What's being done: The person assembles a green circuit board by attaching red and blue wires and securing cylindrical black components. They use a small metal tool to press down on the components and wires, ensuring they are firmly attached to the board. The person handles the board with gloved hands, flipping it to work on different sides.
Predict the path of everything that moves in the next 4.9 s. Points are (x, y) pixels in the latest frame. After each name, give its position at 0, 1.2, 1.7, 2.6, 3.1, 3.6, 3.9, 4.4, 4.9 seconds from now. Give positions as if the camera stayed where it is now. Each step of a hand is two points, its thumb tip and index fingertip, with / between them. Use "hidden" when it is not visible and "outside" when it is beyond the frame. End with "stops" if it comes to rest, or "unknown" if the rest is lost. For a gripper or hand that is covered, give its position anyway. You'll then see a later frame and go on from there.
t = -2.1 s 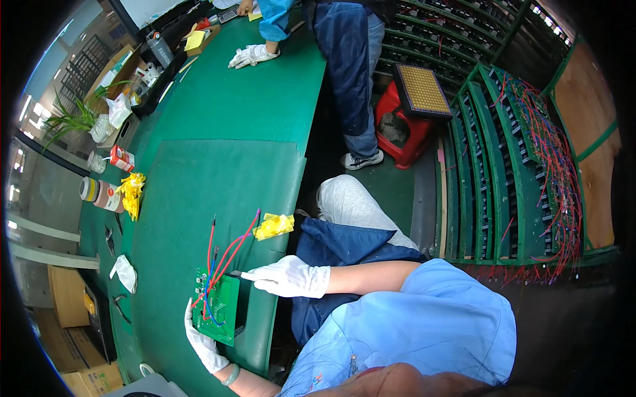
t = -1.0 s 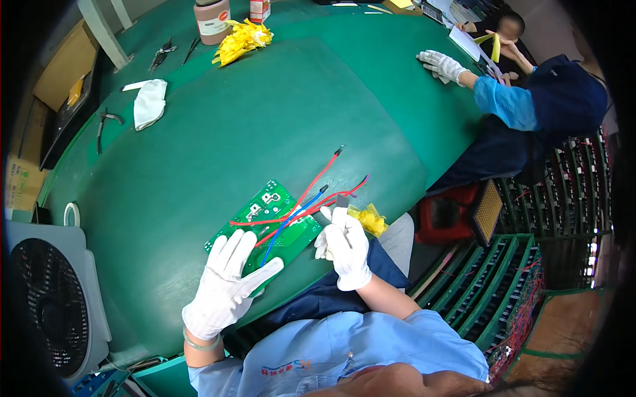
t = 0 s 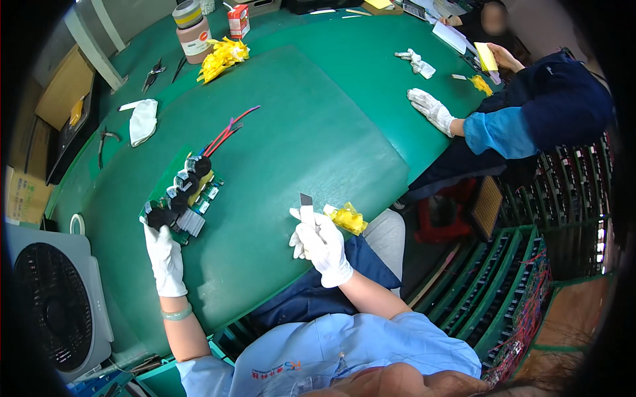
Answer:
green circuit board with capacitors and wires: (182, 198) (220, 225) (221, 224) stops
small metal blade with taped handle: (307, 211) (281, 234) (271, 228) (264, 254) (262, 272) (269, 252) (276, 263) (282, 246) (285, 212)
strip of yellow tape: (202, 187) (241, 224) (243, 223) (238, 233) hidden hidden hidden hidden (244, 231)
left hand: (165, 222)/(152, 204) (201, 238)/(193, 213) (217, 243)/(188, 214) (215, 249)/(187, 214) (218, 258)/(193, 218) (219, 256)/(192, 215) (221, 255)/(190, 215) (218, 257)/(191, 216) (213, 243)/(192, 212)
right hand: (302, 226)/(295, 213) (298, 235)/(277, 220) (292, 232)/(268, 215) (264, 259)/(253, 252) (270, 273)/(261, 273) (278, 257)/(269, 252) (282, 264)/(275, 260) (292, 249)/(280, 242) (283, 220)/(285, 209)

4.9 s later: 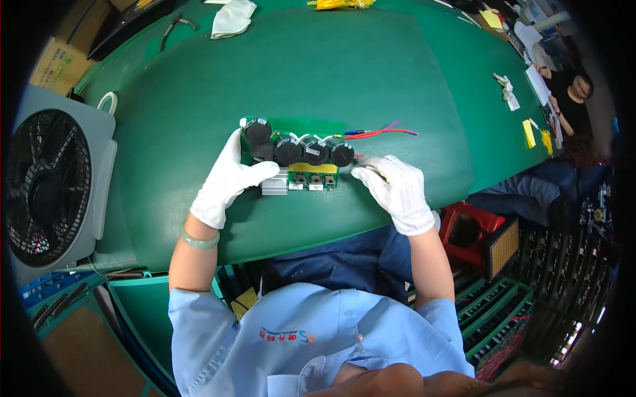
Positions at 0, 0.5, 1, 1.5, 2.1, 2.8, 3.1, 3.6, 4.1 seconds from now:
green circuit board with capacitors and wires: (294, 155) (295, 155) (299, 157) (297, 156) (302, 161) (302, 164) (303, 160) (310, 178) (308, 187)
small metal blade with taped handle: (366, 167) (361, 166) (328, 202) (432, 206) (386, 202) (341, 220) (384, 208) (395, 157) (322, 168)
strip of yellow tape: (313, 169) (315, 171) (311, 193) (423, 210) hidden hidden hidden hidden hidden
left hand: (278, 168)/(257, 128) (279, 176)/(258, 128) (284, 176)/(264, 129) (283, 177)/(264, 128) (282, 193)/(259, 128) (282, 200)/(262, 132) (284, 196)/(264, 132) (293, 195)/(272, 141) (292, 204)/(282, 150)
right hand: (360, 174)/(367, 164) (352, 168)/(362, 163) (324, 216)/(353, 214) (425, 204)/(440, 212) (383, 208)/(389, 200) (355, 222)/(351, 215) (368, 206)/(365, 201) (393, 167)/(389, 142) (340, 173)/(326, 155)

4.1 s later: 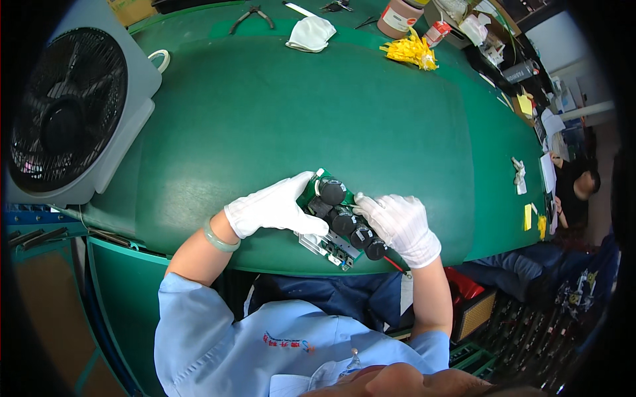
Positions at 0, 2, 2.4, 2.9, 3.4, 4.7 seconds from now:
green circuit board with capacitors and wires: (340, 220) (335, 190) (334, 190) (338, 184) (337, 172) (362, 195)
small metal blade with taped handle: (356, 206) (355, 235) (410, 231) (413, 225) (415, 224) (428, 203)
left hand: (325, 232)/(323, 178) (300, 165)/(309, 161) (299, 169)/(307, 155) (298, 162)/(317, 159) (297, 156)/(311, 149) (322, 199)/(308, 218)
right hand: (369, 216)/(364, 197) (348, 246)/(359, 228) (390, 238)/(393, 226) (396, 235)/(395, 219) (398, 233)/(396, 217) (416, 202)/(412, 187)

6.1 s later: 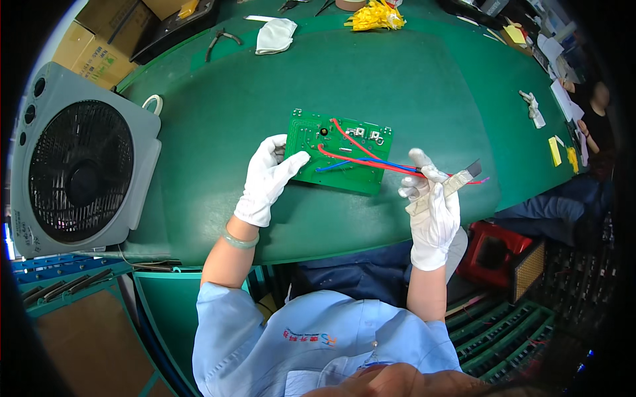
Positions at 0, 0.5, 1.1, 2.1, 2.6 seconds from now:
small metal blade with taped handle: (458, 181) (381, 201) (385, 177) (390, 180) (373, 196)
right hand: (440, 182)/(425, 161) (387, 210)/(389, 192) (393, 187)/(391, 169) (399, 193)/(398, 175) (388, 202)/(381, 183)

